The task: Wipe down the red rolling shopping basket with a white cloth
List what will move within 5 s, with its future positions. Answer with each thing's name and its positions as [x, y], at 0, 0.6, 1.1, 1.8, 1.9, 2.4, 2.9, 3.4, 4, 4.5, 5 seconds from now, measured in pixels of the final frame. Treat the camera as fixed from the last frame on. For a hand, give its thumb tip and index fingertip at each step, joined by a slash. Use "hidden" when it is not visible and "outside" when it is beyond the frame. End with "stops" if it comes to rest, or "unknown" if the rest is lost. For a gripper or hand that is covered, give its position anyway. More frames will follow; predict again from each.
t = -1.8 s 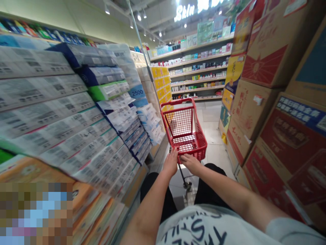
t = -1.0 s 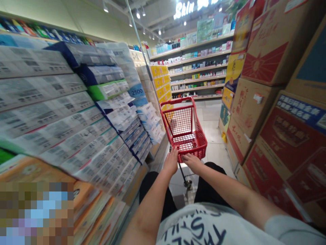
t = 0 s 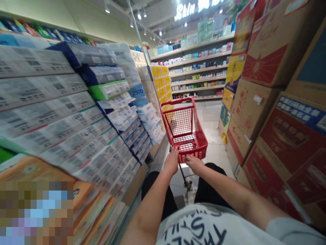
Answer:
white cloth: [185, 159] [186, 158] [183, 157] [184, 158] [184, 158] [186, 158] [188, 158] [185, 157] [187, 156] [186, 154] [195, 148]
right hand: [187, 163]/[182, 161] [187, 162]/[182, 160] [187, 161]/[181, 159] [188, 161]/[182, 160] [188, 161]/[182, 160] [188, 162]/[183, 161] [190, 162]/[184, 160] [189, 161]/[184, 159] [189, 161]/[184, 160] [191, 154]/[183, 150] [196, 150]/[194, 148]

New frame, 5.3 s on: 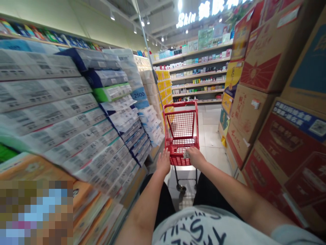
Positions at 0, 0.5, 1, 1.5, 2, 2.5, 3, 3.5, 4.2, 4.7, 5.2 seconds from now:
white cloth: [186, 154] [178, 165] [175, 165] [178, 165] [177, 165] [176, 166] [178, 167] [180, 167] [180, 165] [181, 164] [177, 165]
right hand: [192, 157]/[187, 154] [179, 169]/[175, 168] [177, 171]/[174, 169] [179, 171]/[176, 170] [179, 172]/[176, 170] [178, 171]/[175, 170] [180, 171]/[178, 170] [181, 171]/[179, 170] [181, 170]/[178, 169] [181, 169]/[180, 170] [180, 170]/[177, 170]

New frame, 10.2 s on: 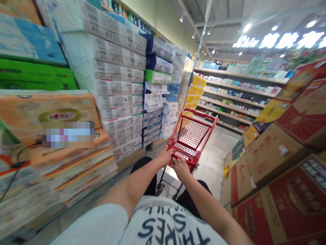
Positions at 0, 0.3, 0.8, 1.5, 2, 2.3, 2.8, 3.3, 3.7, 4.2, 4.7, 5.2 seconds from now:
red rolling shopping basket: [190, 140] [190, 140] [190, 140] [190, 140] [190, 140] [189, 140] [189, 140] [190, 141] [196, 142] [199, 144] stops
white cloth: [174, 161] [174, 161] [173, 159] [173, 159] [177, 166] [177, 164] [183, 155] [184, 156] [181, 157] [180, 165] [179, 162] [179, 160]
right hand: [174, 164]/[172, 162] [174, 165]/[173, 164] [173, 163]/[171, 161] [173, 164]/[171, 162] [177, 169]/[175, 167] [177, 168]/[174, 165] [184, 159]/[180, 156] [187, 159]/[183, 153] [183, 165]/[178, 158] [181, 169]/[177, 166] [180, 168]/[176, 166] [180, 167]/[176, 163]

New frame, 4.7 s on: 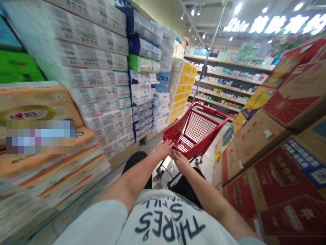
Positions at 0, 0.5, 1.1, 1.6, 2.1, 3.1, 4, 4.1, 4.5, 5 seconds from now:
red rolling shopping basket: [193, 135] [192, 135] [192, 134] [191, 133] [189, 131] [185, 130] stops
white cloth: [173, 154] [173, 153] [174, 152] [179, 151] [180, 145] [181, 147] [171, 150] [172, 149] stops
right hand: [174, 160]/[171, 158] [174, 159]/[170, 156] [175, 159]/[173, 158] [180, 154]/[176, 152] [183, 151]/[179, 146] [183, 148]/[180, 146] [174, 153]/[169, 152] [172, 152]/[168, 149] [176, 150]/[172, 145] [175, 148]/[174, 145]

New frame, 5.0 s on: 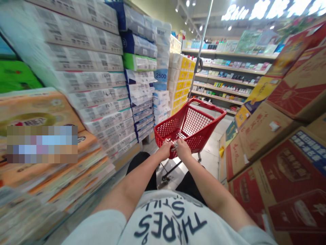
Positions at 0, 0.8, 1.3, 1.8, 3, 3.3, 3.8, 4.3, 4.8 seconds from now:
red rolling shopping basket: [187, 130] [197, 135] [203, 139] stops
white cloth: [175, 146] [172, 147] [172, 146] [170, 148] [175, 141] [175, 145] [177, 144] [183, 141] [178, 145]
left hand: [169, 150]/[174, 146] [164, 148]/[170, 148] [164, 147]/[171, 143] [166, 147]/[171, 143] [169, 148]/[169, 138] [173, 149]/[170, 139] stops
right hand: [178, 146]/[176, 143] [175, 149]/[172, 146] [175, 149]/[172, 145] [173, 150]/[168, 145] [174, 144]/[171, 138] [177, 147]/[173, 141] [180, 146]/[175, 141] [182, 143]/[181, 138] [181, 145]/[178, 139]

